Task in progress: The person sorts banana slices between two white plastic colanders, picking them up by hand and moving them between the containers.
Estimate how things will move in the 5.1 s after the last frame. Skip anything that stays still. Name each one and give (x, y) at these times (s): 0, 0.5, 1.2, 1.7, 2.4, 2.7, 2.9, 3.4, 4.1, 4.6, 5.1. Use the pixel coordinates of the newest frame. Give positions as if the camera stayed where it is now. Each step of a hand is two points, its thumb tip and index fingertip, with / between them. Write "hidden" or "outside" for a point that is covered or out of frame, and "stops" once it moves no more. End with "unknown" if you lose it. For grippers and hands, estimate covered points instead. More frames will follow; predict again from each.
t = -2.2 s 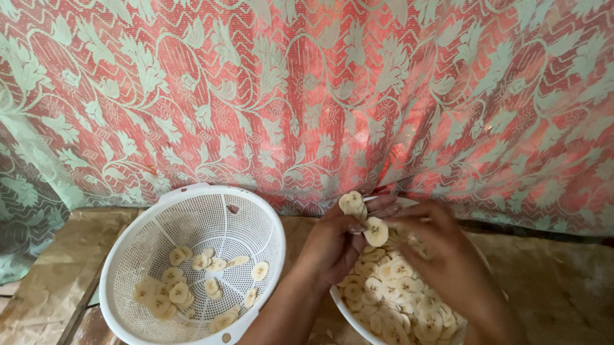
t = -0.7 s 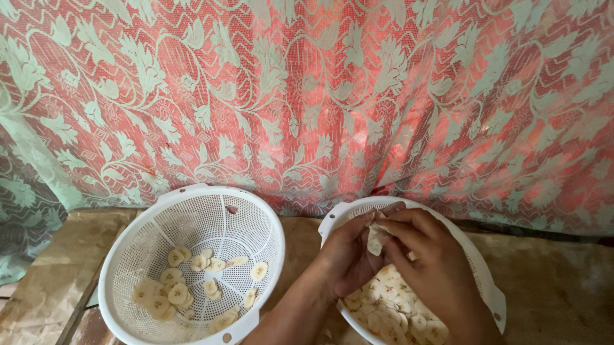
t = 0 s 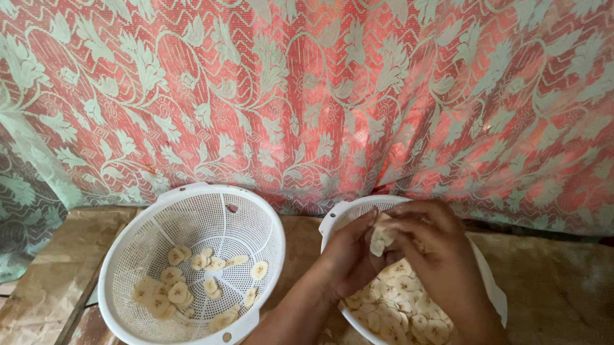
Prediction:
small clump of banana slices: (382, 235) (375, 227) (383, 231) (375, 224) (376, 220) (386, 225) (383, 225) (385, 221) (382, 219) (394, 228) hidden
left hand: (373, 211)/(401, 210) (382, 216)/(402, 208) (391, 234)/(406, 219) (344, 196)/(396, 190) (340, 196)/(393, 187) (351, 207)/(395, 191) (347, 201)/(398, 189) (350, 203)/(395, 189) (372, 211)/(386, 187) (383, 218)/(397, 192) (337, 224)/(323, 176)
right hand: (396, 238)/(392, 222) (435, 218)/(446, 202) (410, 232)/(409, 221) (373, 276)/(375, 252) (404, 243)/(409, 220) (398, 238)/(401, 220) (414, 231)/(418, 212) (402, 234)/(406, 217) (416, 228)/(422, 213) (410, 240)/(412, 218) (417, 239)/(415, 219)

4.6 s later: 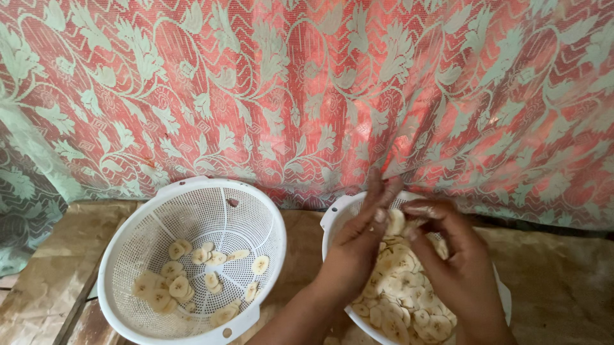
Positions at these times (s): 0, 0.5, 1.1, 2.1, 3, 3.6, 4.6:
white plastic colander with a hole in its mesh: (192, 259) (192, 259) (192, 259) (210, 274) (223, 274) (227, 273) (211, 275)
handful of banana slices: (165, 287) (165, 287) (181, 308) (226, 325) (237, 318) hidden (208, 254)
left hand: (383, 212)/(398, 186) (337, 217)/(323, 169) (187, 334)/(192, 273) (255, 290)/(257, 253) (232, 333)/(223, 296) outside (216, 234)/(226, 236)
right hand: (411, 234)/(414, 211) (418, 233)/(416, 213) (366, 277)/(360, 259) outside outside outside outside/(252, 328)

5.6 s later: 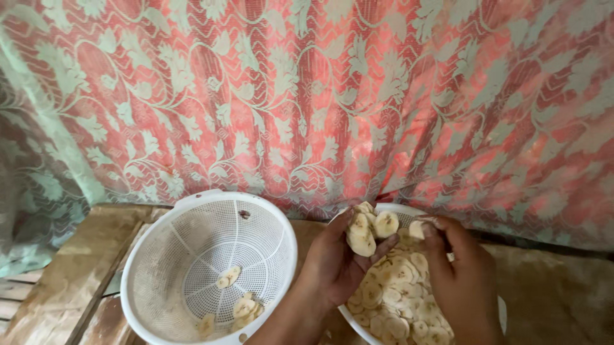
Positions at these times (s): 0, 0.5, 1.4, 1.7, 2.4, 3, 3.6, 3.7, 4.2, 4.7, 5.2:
handful of banana slices: (368, 230) (365, 233) (354, 226) (371, 241) (380, 249) (372, 232) (380, 245) (378, 244) (368, 231) (373, 230) (370, 225)
left hand: (350, 208)/(372, 207) (351, 213)/(374, 208) (351, 208)/(365, 202) (363, 216)/(385, 212) (375, 224)/(395, 218) (371, 214)/(388, 212) (374, 218)/(395, 216) (370, 215)/(392, 220) (376, 222)/(384, 215) (386, 235)/(392, 226) (380, 229)/(383, 223)
right hand: (428, 232)/(430, 222) (393, 242)/(403, 218) (412, 236)/(406, 218) (375, 249)/(370, 220) (388, 243)/(391, 223) (423, 226)/(425, 215) (407, 234)/(414, 219) (399, 239)/(401, 229) (401, 239)/(401, 221) (399, 238)/(396, 217) (417, 231)/(423, 222)

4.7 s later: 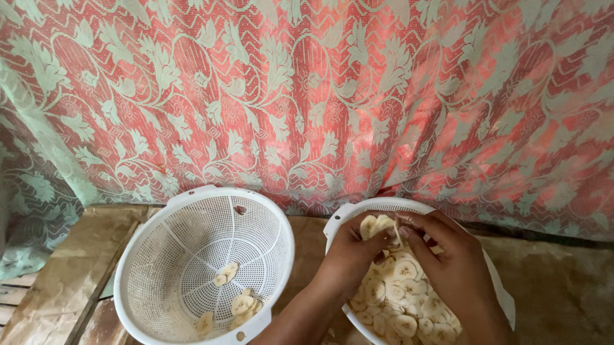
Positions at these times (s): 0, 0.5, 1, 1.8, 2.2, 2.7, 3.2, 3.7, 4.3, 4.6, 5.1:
handful of banana slices: (378, 228) (374, 223) (367, 219) (375, 227) (379, 230) (383, 231) (381, 230) (381, 230) (371, 235) (366, 235) (375, 226)
left hand: (391, 233)/(397, 223) (385, 226)/(388, 220) (376, 218)/(377, 214) (378, 227)/(387, 213) (387, 234)/(393, 224) (395, 230)/(401, 231) (391, 228)/(395, 230) (390, 227)/(393, 232) (373, 212)/(384, 224) (362, 209)/(378, 213) (376, 221)/(390, 208)
right hand: (405, 236)/(402, 214) (425, 228)/(430, 218) (390, 271)/(383, 256) (426, 233)/(429, 217) (405, 245)/(397, 223) (411, 241)/(409, 222) (415, 240)/(416, 222) (429, 227)/(433, 214) (439, 226)/(441, 209) (405, 241)/(410, 221) (395, 248)/(390, 226)

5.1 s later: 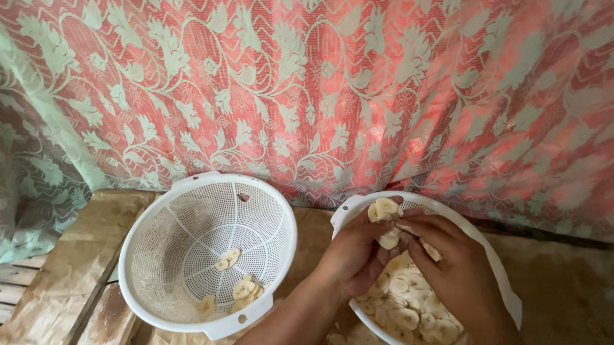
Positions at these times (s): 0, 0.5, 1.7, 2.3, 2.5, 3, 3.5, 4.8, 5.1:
white plastic colander with a hole in its mesh: (208, 254) (208, 254) (208, 254) (208, 254) (212, 271) (225, 280) (220, 285) (209, 257) (209, 257)
handful of banana slices: (386, 220) (385, 223) (373, 221) hidden hidden hidden hidden hidden hidden
handful of banana slices: (247, 290) (247, 290) (247, 290) (247, 290) (252, 312) (263, 309) (285, 302) (401, 209) (400, 215)
left hand: (387, 215)/(402, 202) (392, 219)/(402, 207) (376, 239)/(391, 218) (240, 270)/(247, 258) (258, 301)/(262, 286) (285, 314)/(291, 330) (292, 308)/(294, 292) (378, 203)/(391, 190) (392, 213)/(403, 194)
right hand: (406, 243)/(401, 221) (439, 227)/(441, 212) (416, 248)/(416, 225) (323, 319)/(316, 289) (286, 342)/(271, 315) outside/(282, 329) (298, 344)/(300, 301) (435, 229)/(436, 214) (416, 232)/(418, 212)

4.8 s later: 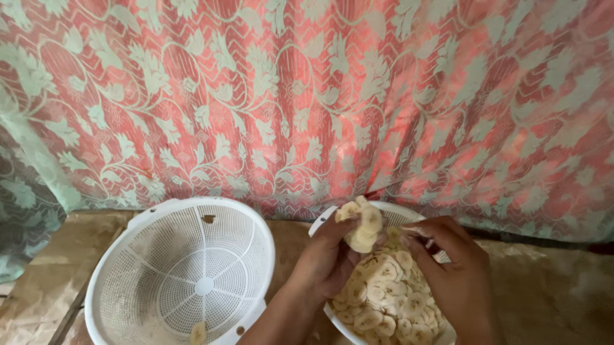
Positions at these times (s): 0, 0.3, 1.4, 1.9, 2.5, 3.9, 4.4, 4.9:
handful of banana slices: (361, 224) (368, 231) (370, 237) (385, 254) (358, 225) (363, 229) (372, 238) (352, 219)
left hand: (354, 218)/(367, 204) (367, 227)/(378, 208) (372, 229)/(382, 217) (384, 246)/(396, 232) (354, 225)/(365, 206) (368, 232)/(372, 206) (378, 245)/(387, 215) (345, 209)/(359, 201)
right hand: (408, 241)/(408, 226) (390, 244)/(391, 225) (434, 233)/(435, 221) (409, 237)/(410, 217) (339, 327)/(338, 320) (423, 227)/(426, 217) (397, 232)/(403, 216) outside/(317, 337)

